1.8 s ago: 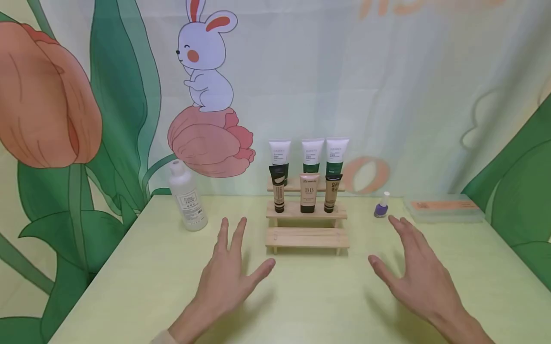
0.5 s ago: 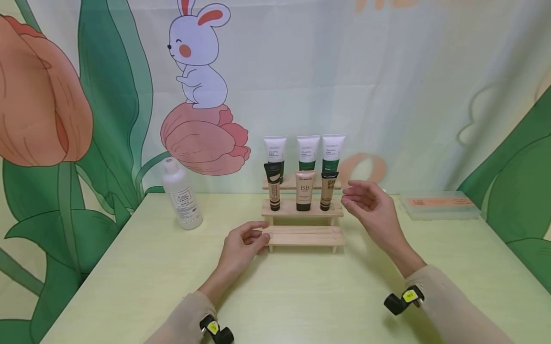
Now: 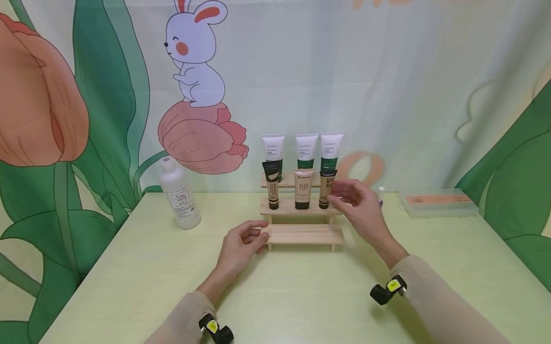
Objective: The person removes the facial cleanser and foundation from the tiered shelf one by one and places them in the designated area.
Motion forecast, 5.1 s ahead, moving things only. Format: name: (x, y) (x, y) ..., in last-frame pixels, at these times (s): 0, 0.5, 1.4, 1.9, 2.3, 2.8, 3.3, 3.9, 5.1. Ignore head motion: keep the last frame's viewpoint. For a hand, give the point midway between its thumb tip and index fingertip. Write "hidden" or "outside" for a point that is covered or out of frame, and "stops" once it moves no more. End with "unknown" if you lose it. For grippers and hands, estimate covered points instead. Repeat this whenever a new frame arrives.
gold foundation tube with black cap: (326, 189) (326, 188) (352, 182) (397, 176) (438, 183) (464, 200) (459, 226) (445, 239) (451, 242)
right hand: (327, 189) (322, 190) (345, 185) (385, 180) (421, 188) (447, 203) (444, 226) (435, 233) (446, 224)

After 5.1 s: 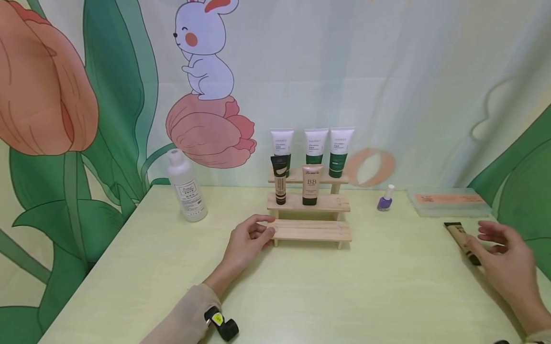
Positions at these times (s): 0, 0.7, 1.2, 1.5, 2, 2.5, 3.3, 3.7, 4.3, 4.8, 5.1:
peach BB cream tube: (311, 185) (311, 185) (311, 185) (311, 185) (311, 185) (311, 185) (311, 185) (311, 185) (312, 185) (321, 180) (337, 176)
right hand: (457, 225) (429, 199) (390, 184) (371, 181) (349, 179) (335, 181) (318, 182) (313, 183) (310, 183) (318, 181) (333, 177)

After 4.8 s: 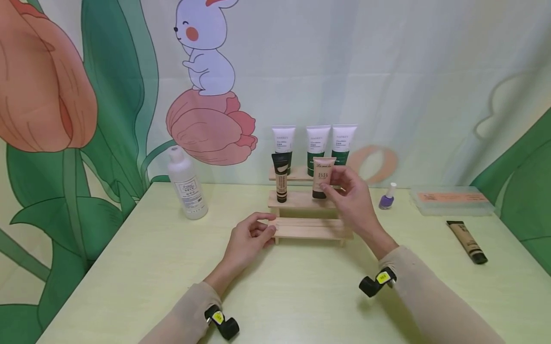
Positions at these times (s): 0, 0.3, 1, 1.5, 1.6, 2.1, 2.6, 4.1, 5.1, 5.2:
peach BB cream tube: (322, 178) (338, 175) (393, 173) (420, 185) (423, 188) (431, 207) (431, 224) (425, 240) stops
right hand: (320, 179) (335, 175) (383, 174) (410, 186) (414, 188) (421, 206) (419, 219) (416, 225) (418, 211) (413, 206)

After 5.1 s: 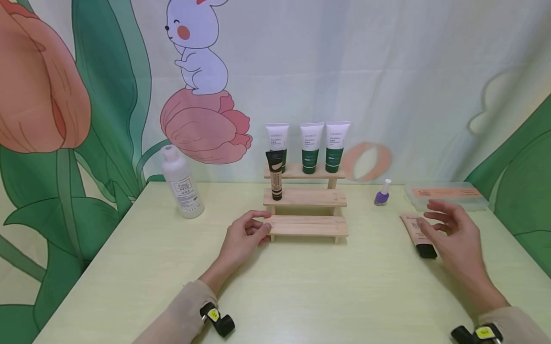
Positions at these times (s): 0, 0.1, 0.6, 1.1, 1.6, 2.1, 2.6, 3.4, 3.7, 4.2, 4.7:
slim black and beige foundation tube: (275, 176) (275, 176) (275, 176) (275, 176) (275, 176) (275, 176) (275, 176) (276, 176) (276, 176) (286, 173) (323, 161)
right hand: (413, 207) (408, 202) (375, 182) (341, 177) (312, 174) (293, 171) (283, 172) (276, 174) (275, 175) (285, 172) (319, 161)

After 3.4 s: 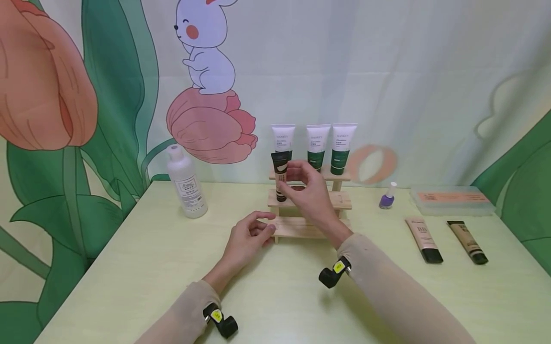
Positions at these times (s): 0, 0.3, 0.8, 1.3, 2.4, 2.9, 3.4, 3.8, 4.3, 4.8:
slim black and beige foundation tube: (281, 177) (281, 177) (292, 174) (329, 163) (380, 181) (381, 200) (379, 217) (377, 222) (376, 228) (376, 231)
right hand: (281, 174) (281, 175) (291, 173) (325, 163) (372, 179) (373, 196) (371, 210) (369, 213) stops

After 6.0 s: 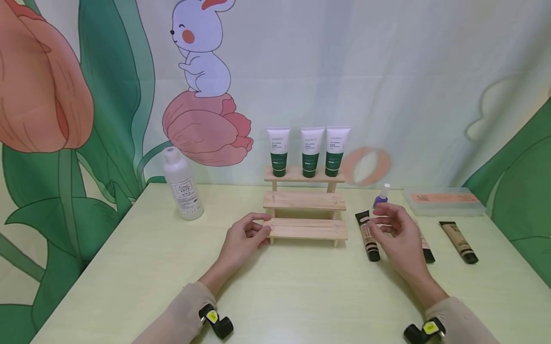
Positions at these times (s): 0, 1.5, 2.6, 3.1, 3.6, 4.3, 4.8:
white and green facial cleanser tube: (335, 152) (335, 152) (337, 153) (354, 149) (376, 148) (419, 155) (461, 170)
right hand: (364, 210) (339, 153) (334, 155) (349, 153) (370, 152) (409, 160) (447, 175)

